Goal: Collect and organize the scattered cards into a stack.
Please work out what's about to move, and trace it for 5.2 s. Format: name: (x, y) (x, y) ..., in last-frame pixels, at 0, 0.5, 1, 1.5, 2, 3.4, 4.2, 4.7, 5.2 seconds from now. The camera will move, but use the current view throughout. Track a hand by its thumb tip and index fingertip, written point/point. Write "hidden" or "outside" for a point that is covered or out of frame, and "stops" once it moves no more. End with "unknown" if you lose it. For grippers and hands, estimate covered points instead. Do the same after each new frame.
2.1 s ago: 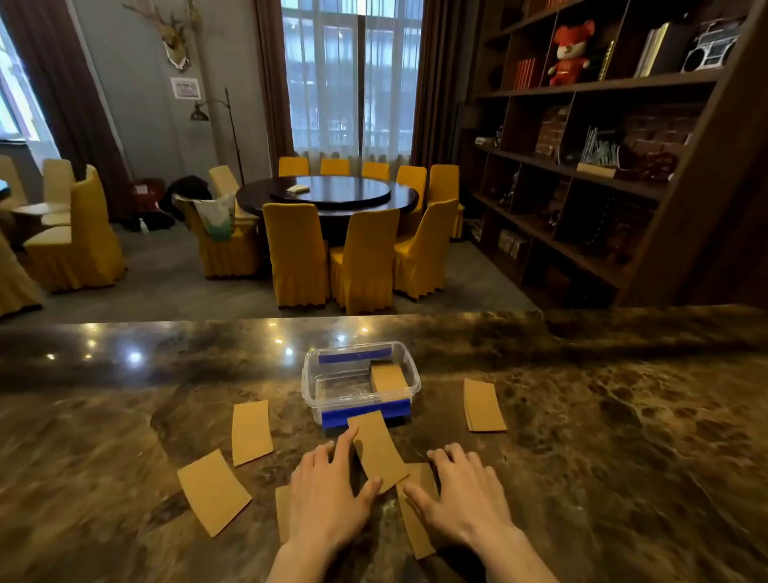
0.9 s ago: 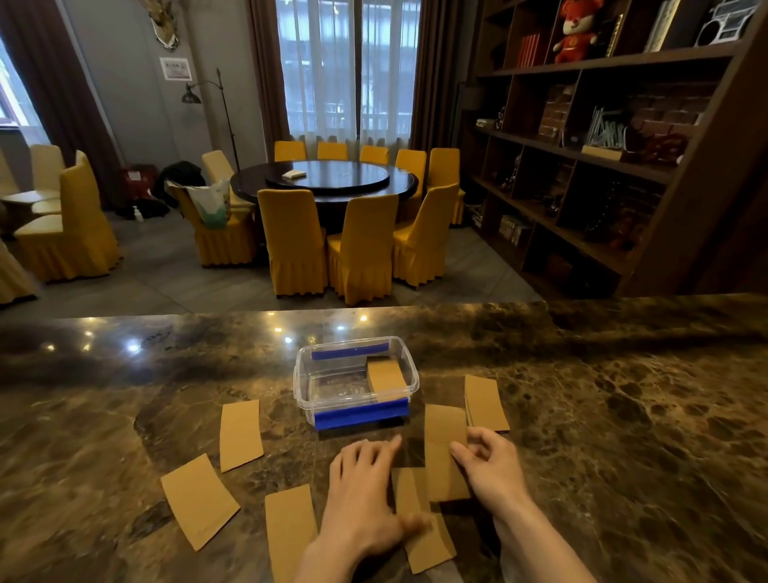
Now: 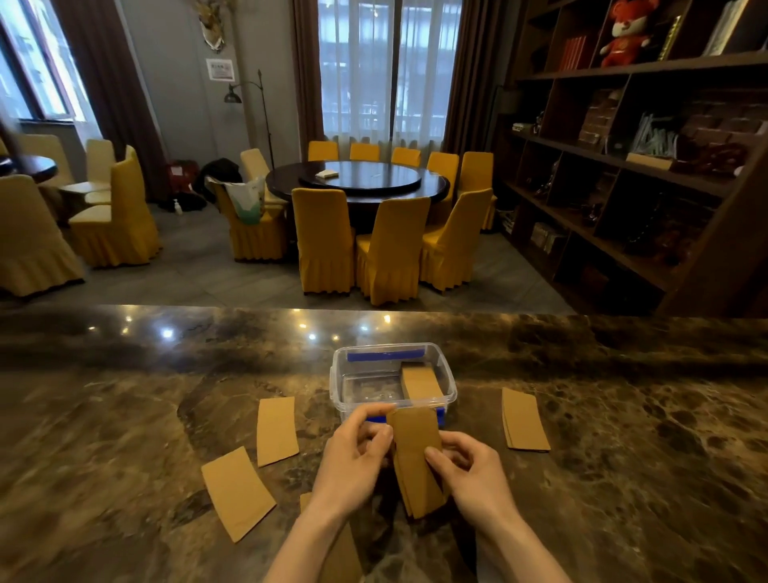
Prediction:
brown cardboard card: (419, 460) (386, 478) (368, 473) (356, 463) (374, 467) (348, 465) (346, 468) (344, 453) (397, 446)
brown cardboard card: (337, 549) (329, 547) (325, 483) hidden hidden hidden hidden hidden hidden
brown cardboard card: (238, 493) (238, 493) (238, 493) (238, 493) (238, 493) (238, 493) (251, 485) (310, 453) hidden
left hand: (386, 429)/(395, 410) (342, 553)/(328, 468) (316, 433)/(323, 421) (347, 445)/(348, 422) (285, 425)/(275, 397) (312, 439)/(321, 408) (242, 470)/(230, 420) (296, 423)/(293, 385) (398, 459)/(383, 418)
right hand: (429, 449)/(427, 434) (395, 463)/(394, 453) (377, 459)/(377, 444) (369, 456)/(367, 437) (383, 468)/(380, 443) (361, 463)/(354, 439) (358, 467)/(354, 445) (357, 448)/(353, 423) (411, 454)/(413, 429)

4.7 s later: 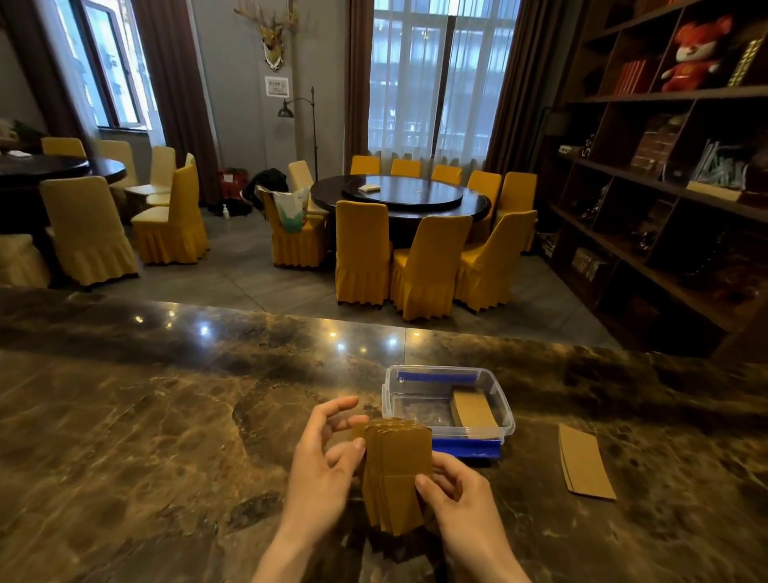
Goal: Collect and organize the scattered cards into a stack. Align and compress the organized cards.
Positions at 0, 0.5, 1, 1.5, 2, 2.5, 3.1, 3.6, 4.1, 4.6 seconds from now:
brown cardboard card: (406, 478) (457, 477) (576, 465) (601, 445) (587, 452) (585, 456) (619, 454) (630, 465) stops
left hand: (358, 442)/(359, 403) (458, 492)/(442, 445) (576, 476)/(555, 433) (602, 454)/(575, 426) (588, 453)/(553, 427) (584, 457)/(549, 431) (613, 456)/(601, 418) (633, 465)/(614, 441) unknown
right hand: (417, 475)/(413, 448) (472, 488)/(476, 461) (598, 492)/(609, 467) (617, 451)/(627, 439) (600, 448)/(608, 438) (599, 448)/(601, 439) (645, 429)/(620, 440) (692, 437)/(611, 434) unknown

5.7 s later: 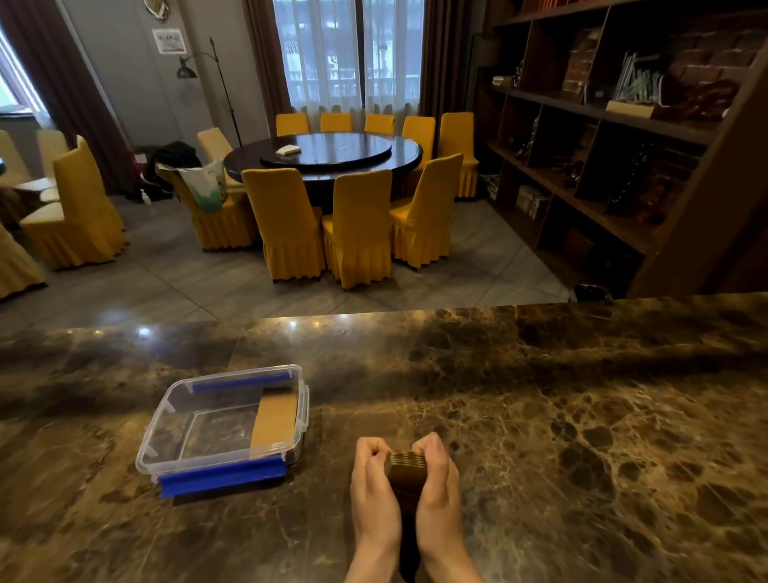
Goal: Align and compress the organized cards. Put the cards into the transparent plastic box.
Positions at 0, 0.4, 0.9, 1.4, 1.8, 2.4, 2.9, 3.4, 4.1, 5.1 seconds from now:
brown cardboard card: (407, 478) (406, 483) (414, 477) (391, 491) (402, 488) (403, 490) (403, 489) (399, 494) (409, 489) (265, 413)
left hand: (377, 447)/(392, 464) (424, 520)/(412, 455) (390, 480)/(405, 427) (364, 455)/(361, 437) (348, 444)/(365, 431) (351, 452)/(369, 441) (352, 462)/(372, 459) (349, 457)/(367, 457) (401, 495)/(409, 461) (249, 410)/(242, 389)
right hand: (431, 441)/(408, 467) (439, 440)/(409, 466) (420, 423)/(419, 439) (425, 446)/(425, 469) (439, 436)/(430, 468) (441, 430)/(428, 460) (439, 436)/(425, 460) (435, 440)/(418, 458) (434, 432)/(423, 465) (278, 412)/(289, 386)

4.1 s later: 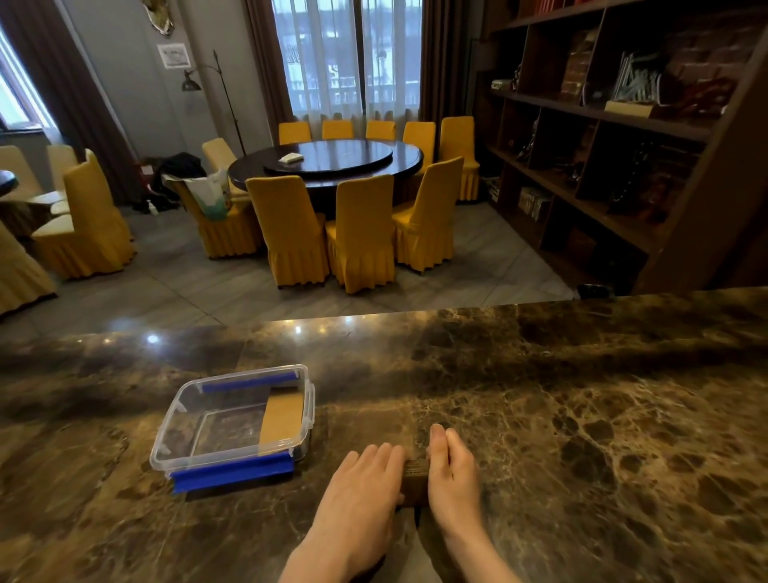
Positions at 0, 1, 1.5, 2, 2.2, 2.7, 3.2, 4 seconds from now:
brown cardboard card: (413, 482) (273, 409) (222, 405) (231, 412) (232, 410) (238, 412) (243, 417) (239, 411)
left hand: (405, 488)/(412, 455) (258, 406)/(250, 386) (216, 399)/(200, 386) (220, 412)/(213, 391) (224, 416)/(212, 386) (244, 414)/(231, 390) (245, 427)/(235, 396) (245, 413)/(232, 387)
right hand: (436, 426)/(426, 459) (285, 408)/(295, 383) (235, 397)/(244, 376) (233, 408)/(250, 392) (236, 407)/(250, 387) (242, 406)/(255, 390) (253, 413)/(260, 395) (236, 415)/(258, 419)

